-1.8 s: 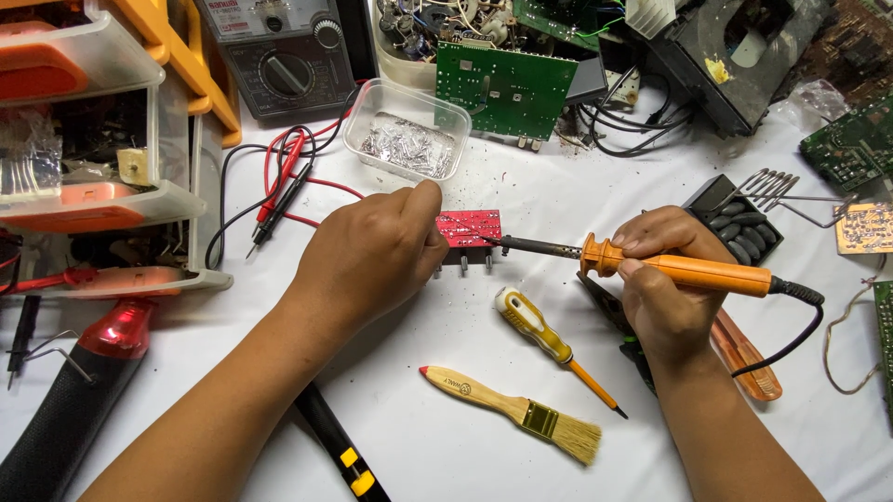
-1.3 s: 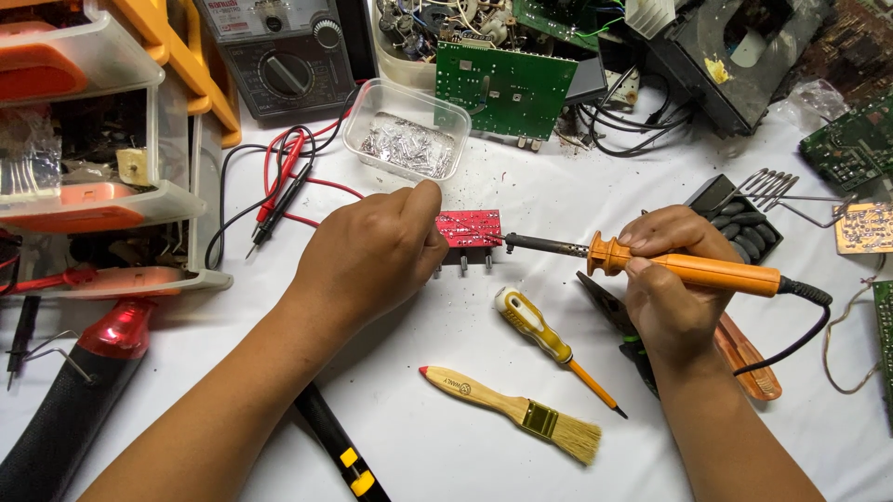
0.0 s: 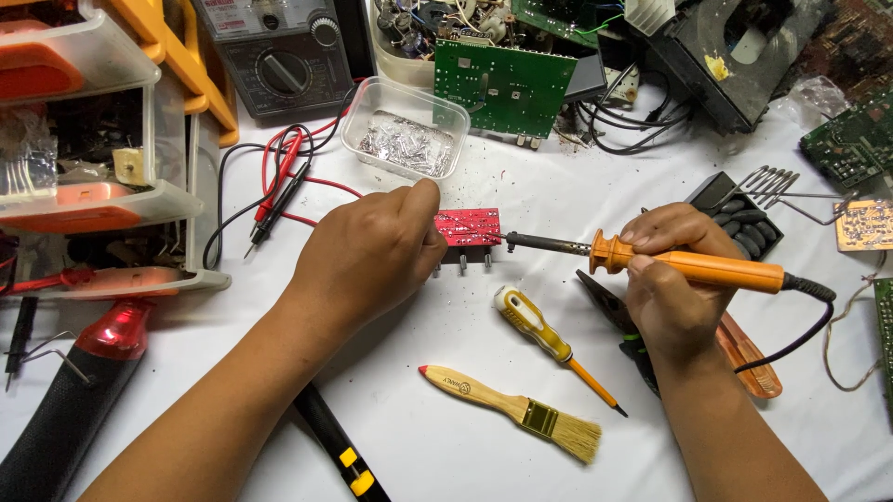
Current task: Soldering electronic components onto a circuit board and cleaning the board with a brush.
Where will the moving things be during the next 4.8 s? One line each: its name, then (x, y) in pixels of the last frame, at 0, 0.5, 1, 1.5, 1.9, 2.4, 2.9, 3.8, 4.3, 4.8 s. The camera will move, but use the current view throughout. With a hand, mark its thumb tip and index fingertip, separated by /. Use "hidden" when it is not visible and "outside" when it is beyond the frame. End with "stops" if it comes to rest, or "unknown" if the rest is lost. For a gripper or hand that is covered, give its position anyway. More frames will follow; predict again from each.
orange soldering iron: (667, 264) (665, 264) (665, 263) (672, 261) (675, 262) (675, 262) (681, 260) (645, 259) stops
thin solder wire: (458, 229) (456, 229) (456, 229) (456, 227) (455, 227) (447, 215) stops
right hand: (641, 266)/(647, 256) (641, 265)/(647, 257) (641, 265)/(645, 257) (648, 264)/(652, 254) (648, 265)/(653, 255) (649, 266)/(655, 255) (660, 263)/(663, 253) (622, 258)/(626, 250) (615, 258)/(618, 250) (613, 258)/(615, 250)

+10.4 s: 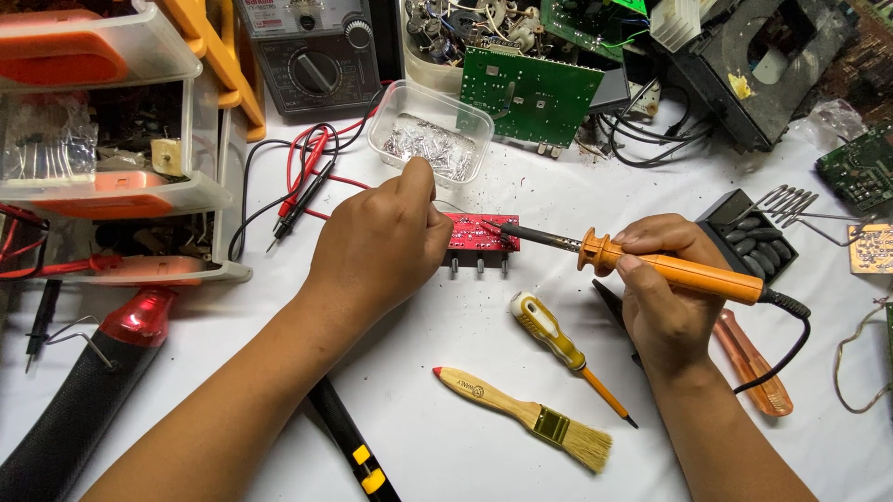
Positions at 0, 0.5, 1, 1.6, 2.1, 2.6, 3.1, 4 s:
thin solder wire: (449, 205) (456, 212) (457, 213) (459, 214) (441, 191) (435, 177) (433, 174) (407, 162)
left hand: (420, 217)/(412, 206) (425, 223)/(419, 212) (426, 224)/(420, 213) (431, 212)/(432, 208) (416, 197)/(420, 188) (410, 183)/(409, 176) (407, 180)/(407, 176) (383, 177)/(388, 145)
right hand: (626, 259)/(633, 253) (623, 261)/(626, 254) (619, 260)/(623, 253) (621, 259)/(626, 252) (625, 259)/(631, 252) (629, 259)/(635, 252) (643, 253)/(647, 245) (643, 253)/(650, 243)

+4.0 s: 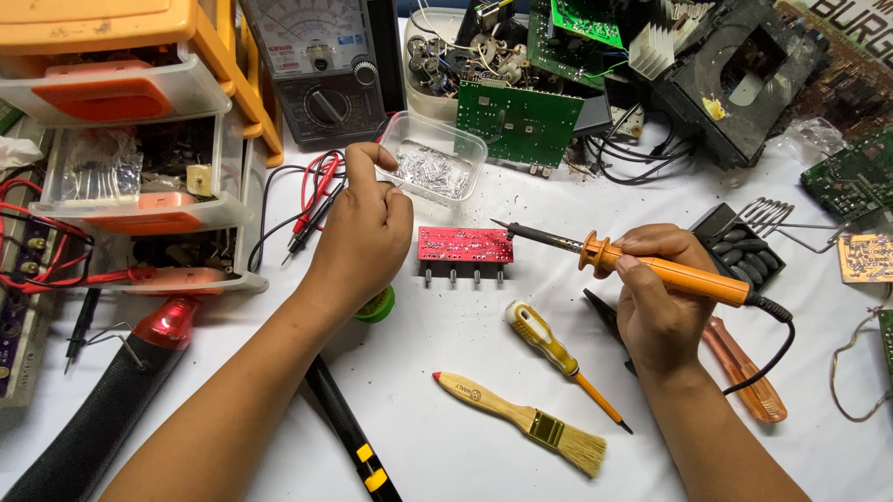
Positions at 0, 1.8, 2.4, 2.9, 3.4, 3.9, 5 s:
orange soldering iron: (645, 268) outside outside outside outside stops
red circuit board: (465, 245) (465, 245) (465, 245) (465, 245) (465, 245) (465, 245) (501, 235)
left hand: (386, 196)/(391, 168) (400, 210)/(400, 181) (399, 210)/(401, 182) (400, 210)/(403, 184) (400, 212)/(405, 186) (402, 208)/(405, 180) (471, 250)/(459, 191)
right hand: (625, 261)/(631, 252) outside outside outside outside (766, 338)/(763, 348) (519, 258)/(516, 217)

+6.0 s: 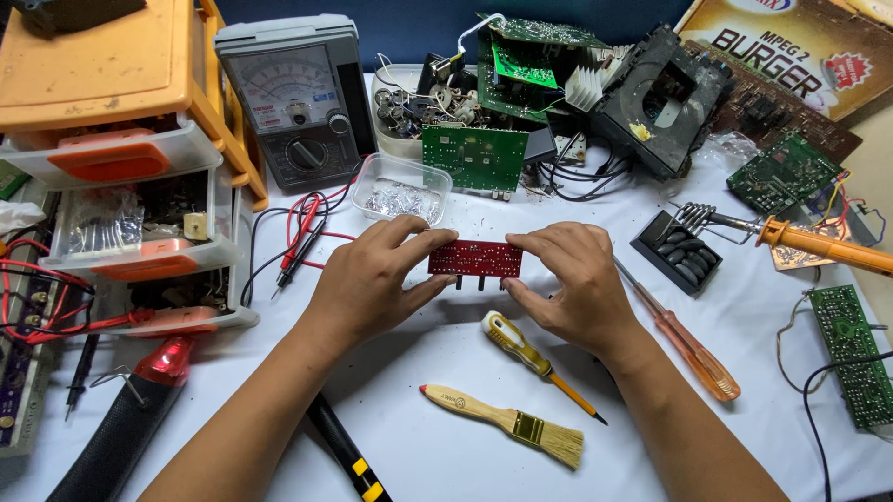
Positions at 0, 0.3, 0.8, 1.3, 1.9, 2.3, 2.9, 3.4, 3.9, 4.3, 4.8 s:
red circuit board: (474, 259) (476, 259) (477, 261) (477, 263) (474, 261) (461, 254) (443, 236) (430, 241) (430, 241) (430, 239) (439, 235)
wooden paintbrush: (504, 420) (504, 420) (504, 420) (504, 420) (504, 420) (504, 420) (540, 379) (485, 202) (498, 212) (505, 208) (508, 206)
left hand: (445, 276)/(453, 235) (445, 276)/(451, 232) (448, 276)/(449, 233) (448, 278)/(447, 232) (445, 277)/(447, 233) (439, 277)/(437, 243) (433, 266)/(409, 241) stops
right hand: (510, 279)/(507, 238) (507, 282)/(509, 242) (506, 285)/(510, 243) (507, 286)/(510, 245) (505, 281)/(507, 241) (597, 252)/(601, 240) (543, 400)/(539, 392) (448, 216)/(459, 198) (456, 223)/(470, 205) (467, 224)/(477, 202) (477, 219)/(488, 203)

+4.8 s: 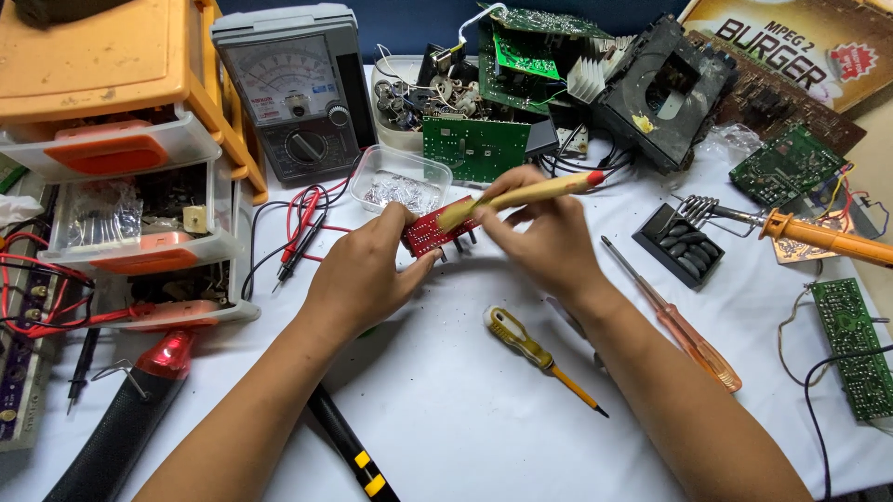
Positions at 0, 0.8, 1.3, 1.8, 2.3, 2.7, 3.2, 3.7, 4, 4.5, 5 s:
wooden paintbrush: (511, 198) (533, 196) (553, 195) (531, 215) (498, 247) (470, 253) (476, 246) (505, 224) (506, 225) (537, 203) (547, 204)
right hand: (479, 211)/(490, 195) (500, 207)/(509, 195) (518, 206)/(529, 194) (492, 231)/(500, 208) (460, 262)/(467, 243) (432, 259)/(434, 240) (435, 263)/(440, 245) (472, 229)/(478, 212) (468, 233)/(476, 220) (497, 216)/(511, 197) (510, 214)/(522, 199)

